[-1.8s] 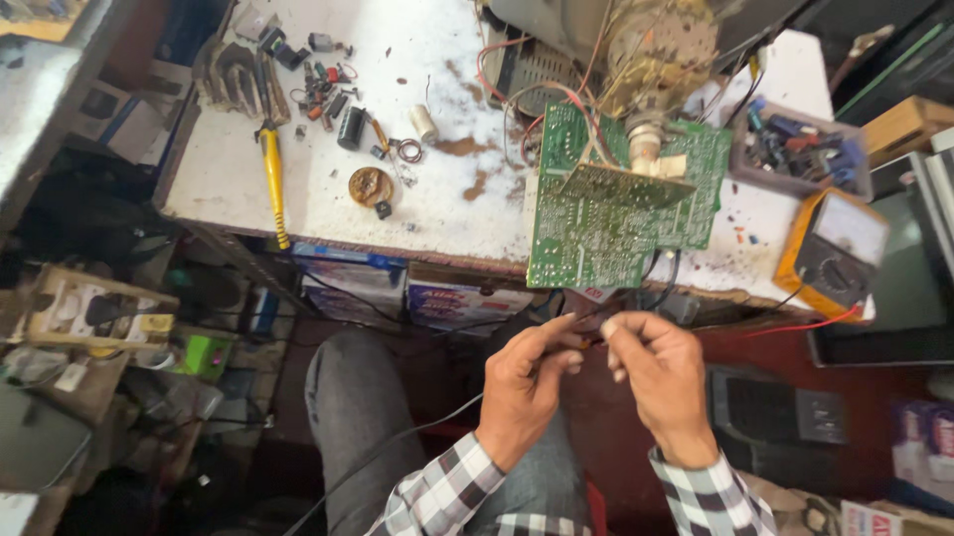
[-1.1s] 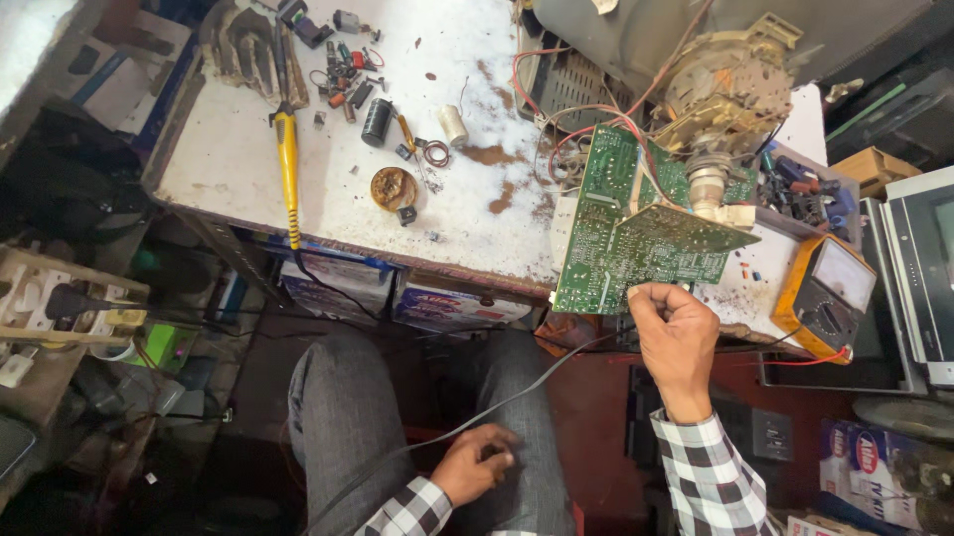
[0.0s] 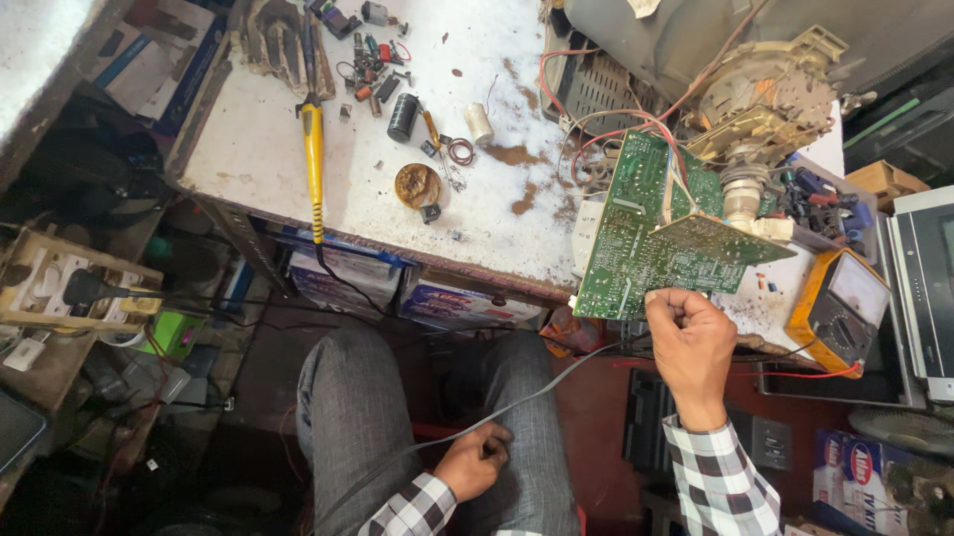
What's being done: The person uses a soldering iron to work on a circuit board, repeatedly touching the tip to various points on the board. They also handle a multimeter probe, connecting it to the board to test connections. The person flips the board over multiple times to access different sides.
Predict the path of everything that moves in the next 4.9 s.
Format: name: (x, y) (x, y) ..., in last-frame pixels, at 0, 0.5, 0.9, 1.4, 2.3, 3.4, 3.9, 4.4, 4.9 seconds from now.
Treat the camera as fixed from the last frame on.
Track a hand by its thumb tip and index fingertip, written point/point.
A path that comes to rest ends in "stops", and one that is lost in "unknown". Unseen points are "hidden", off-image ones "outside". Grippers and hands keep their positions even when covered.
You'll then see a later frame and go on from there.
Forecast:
small thin piece of wire: (650, 293) (650, 294) (649, 295) (649, 295) (648, 295) (649, 360) (633, 355) (654, 304) (650, 302)
left hand: (499, 459)/(508, 438) (495, 460)/(505, 437) (495, 460)/(505, 437) (494, 462)/(505, 438) (491, 463)/(504, 438) (636, 367)/(650, 348) (615, 367)/(627, 344) (545, 452)/(545, 441) (514, 445)/(513, 431)
right hand: (654, 295)/(654, 297) (654, 295)/(655, 298) (654, 295)/(654, 298) (654, 295)/(654, 300) (655, 297)/(654, 301) (661, 357)/(647, 359) (645, 351)/(638, 356) (659, 306)/(656, 309) (655, 303)/(654, 305)

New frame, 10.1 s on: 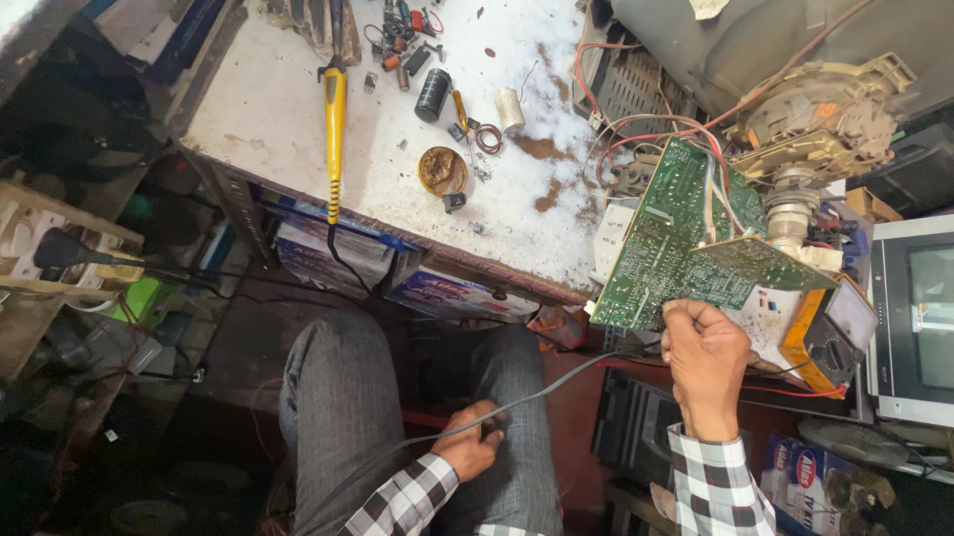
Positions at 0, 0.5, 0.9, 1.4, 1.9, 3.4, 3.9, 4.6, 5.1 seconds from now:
right hand: (671, 304)/(665, 306) (669, 308)/(666, 309) (670, 308)/(667, 309) (670, 308)/(668, 308) (671, 305)/(667, 306) (670, 305)/(668, 306) (672, 306)/(670, 307) (676, 314)/(675, 309) (524, 244)/(535, 246)

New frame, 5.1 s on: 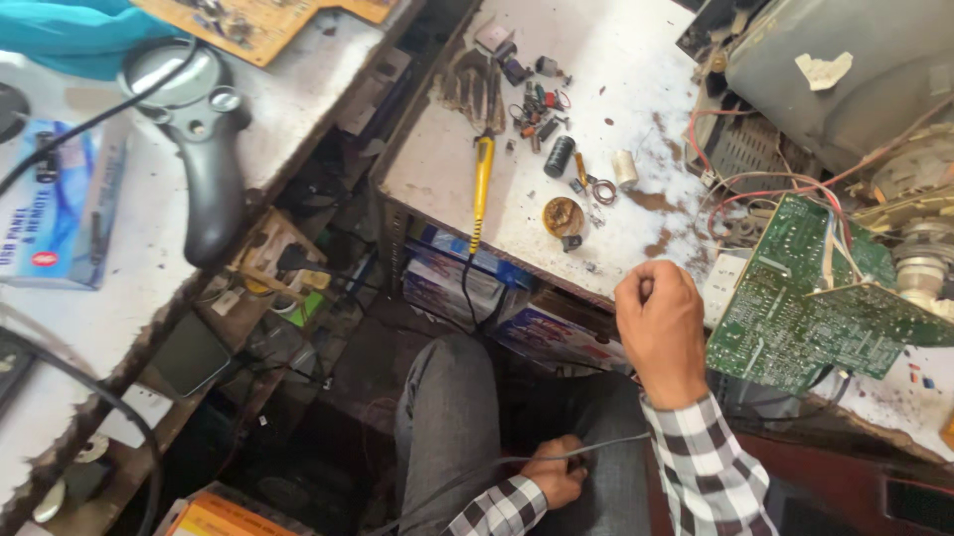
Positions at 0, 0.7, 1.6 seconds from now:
left hand: (583, 472)/(584, 460) (581, 469)/(580, 453) (684, 498)/(693, 473)
right hand: (629, 277)/(639, 280) (620, 265)/(625, 268) (717, 474)/(713, 479)

